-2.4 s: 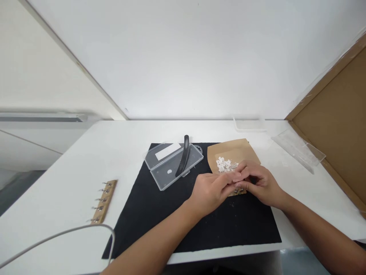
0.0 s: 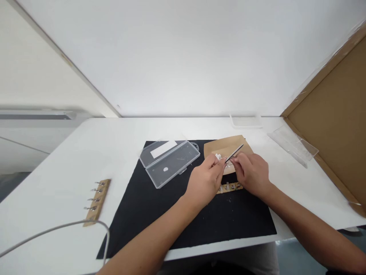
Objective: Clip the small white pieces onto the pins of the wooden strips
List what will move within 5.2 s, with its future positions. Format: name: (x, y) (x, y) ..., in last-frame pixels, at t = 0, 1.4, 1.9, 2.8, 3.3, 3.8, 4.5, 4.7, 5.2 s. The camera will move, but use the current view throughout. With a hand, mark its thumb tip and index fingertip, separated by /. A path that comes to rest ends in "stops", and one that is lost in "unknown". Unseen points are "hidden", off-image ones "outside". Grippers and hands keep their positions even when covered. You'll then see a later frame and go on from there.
black curved nail file: (229, 159) (230, 153) (229, 152) (229, 155) (227, 157) (228, 156) (228, 157) (230, 158) (224, 151)
small clear nail tip: (231, 160) (233, 152) (235, 155) (234, 154) (232, 155) (230, 157) (237, 150) (241, 148) (239, 152)
left hand: (225, 164)/(225, 166) (225, 161)/(222, 171) (224, 160)/(224, 150) (226, 164)/(233, 159) (226, 163)/(233, 157) (226, 163)/(234, 157) (227, 165)/(234, 155) (227, 168)/(235, 156) (220, 159)/(225, 150)
right hand: (235, 156)/(239, 164) (234, 153)/(238, 161) (238, 154)/(240, 160) (236, 154)/(239, 160) (236, 154)/(239, 161) (234, 154)/(238, 162) (239, 149)/(241, 154) (242, 148)/(244, 153) (240, 153)/(240, 154)

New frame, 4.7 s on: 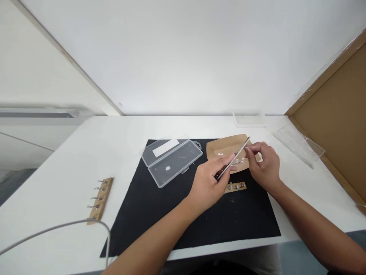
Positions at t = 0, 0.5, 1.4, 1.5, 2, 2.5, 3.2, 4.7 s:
black curved nail file: (234, 158) (228, 151) (237, 152) (237, 154) (236, 155) (232, 157) (234, 154) (193, 143)
small clear nail tip: (245, 148) (243, 152) (243, 151) (243, 151) (239, 154) (233, 159) (239, 151) (235, 164)
left hand: (231, 168)/(239, 156) (223, 159)/(228, 150) (230, 166)/(237, 156) (230, 166)/(238, 157) (232, 167)/(240, 158) (231, 167)/(239, 157) (231, 167)/(239, 156) (199, 149)/(197, 148)
right hand: (246, 148)/(248, 153) (244, 153)/(243, 154) (245, 151)/(244, 157) (245, 151)/(245, 156) (241, 155)/(243, 160) (237, 156)/(240, 163) (238, 155)/(240, 162) (236, 164)/(244, 168)

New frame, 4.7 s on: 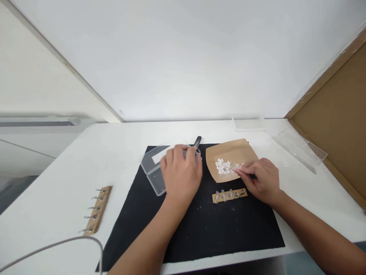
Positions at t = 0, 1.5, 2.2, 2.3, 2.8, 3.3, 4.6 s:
black curved nail file: (192, 150) (189, 157) stops
small clear nail tip: (235, 170) (240, 181) (242, 184) (242, 187) (238, 192) (237, 193) hidden
left hand: (197, 156)/(196, 155) (242, 181)/(233, 177) (235, 184)/(232, 179) (235, 190)/(233, 184) (232, 200)/(225, 200) (234, 203)/(237, 199) (241, 201)/(241, 197)
right hand: (236, 170)/(244, 175) (235, 188)/(243, 177) (238, 195)/(246, 181) (239, 201)/(247, 184) (235, 204)/(244, 189) (234, 201)/(245, 191) (262, 157)/(268, 165)

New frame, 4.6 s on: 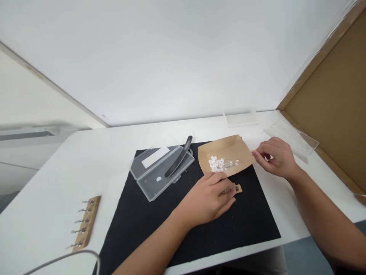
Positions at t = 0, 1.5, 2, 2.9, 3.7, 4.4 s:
clear plastic sprue of nail tips: hidden hidden hidden (267, 146) (236, 162) (230, 157)
left hand: (235, 199)/(235, 194) (235, 196)/(236, 194) (234, 196)/(237, 193) (236, 198)/(238, 193) (230, 178)/(226, 162) (229, 174)/(222, 164)
right hand: (254, 152)/(261, 160) (258, 162)/(261, 159) (259, 163)/(263, 164) (271, 146)/(276, 150) (243, 173)/(247, 173) (238, 174)/(240, 179)

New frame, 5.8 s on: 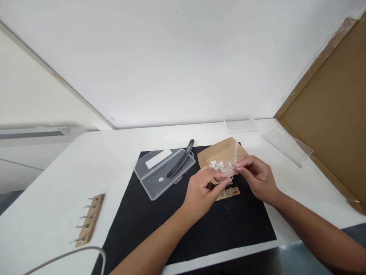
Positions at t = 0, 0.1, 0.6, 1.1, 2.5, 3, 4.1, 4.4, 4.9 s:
black curved nail file: (182, 160) (182, 160) (183, 159) (183, 159) (224, 166) (224, 169) (223, 164) stops
clear plastic sprue of nail tips: (234, 163) (237, 164) (241, 171) (246, 178) hidden hidden hidden hidden hidden
small clear nail tip: hidden hidden hidden hidden (236, 158) (228, 164) (230, 159) (230, 159) (226, 162)
left hand: (231, 181)/(229, 178) (228, 178)/(226, 170) (182, 158)/(170, 160) (182, 160)/(176, 160) (221, 173)/(219, 171) (223, 173)/(220, 172) (220, 171)/(219, 170) (220, 171)/(219, 168) (219, 170)/(218, 166)
right hand: (237, 168)/(237, 169) (241, 163)/(241, 164) (265, 166)/(266, 168) (255, 160)/(256, 162) (238, 159)/(240, 164) (233, 161)/(236, 168) (231, 159)/(236, 166) (231, 160)/(236, 168) (229, 158)/(234, 166)

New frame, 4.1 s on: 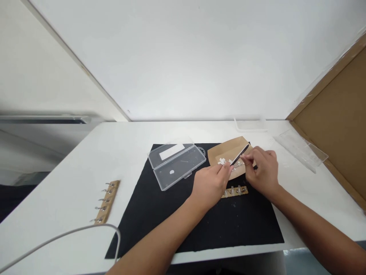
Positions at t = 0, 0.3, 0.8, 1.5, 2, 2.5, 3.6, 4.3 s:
black curved nail file: (234, 161) (234, 160) (232, 160) (230, 157) (229, 159) (232, 157) (191, 158) (191, 158)
small clear nail tip: (241, 157) (240, 157) (236, 160) (236, 155) (232, 160) (236, 158) (234, 175) (239, 176)
left hand: (230, 168)/(228, 167) (230, 168)/(228, 165) (229, 167)/(228, 163) (228, 165)/(227, 162) (227, 165)/(226, 163) (227, 163)/(225, 160) (225, 169)/(231, 167) (240, 178)/(238, 175)
right hand: (242, 158)/(246, 165) (241, 158)/(246, 166) (240, 156)/(244, 164) (240, 154)/(243, 163) (238, 156)/(242, 165) (239, 156)/(245, 163) (239, 175)/(242, 182) (244, 182)/(250, 191)

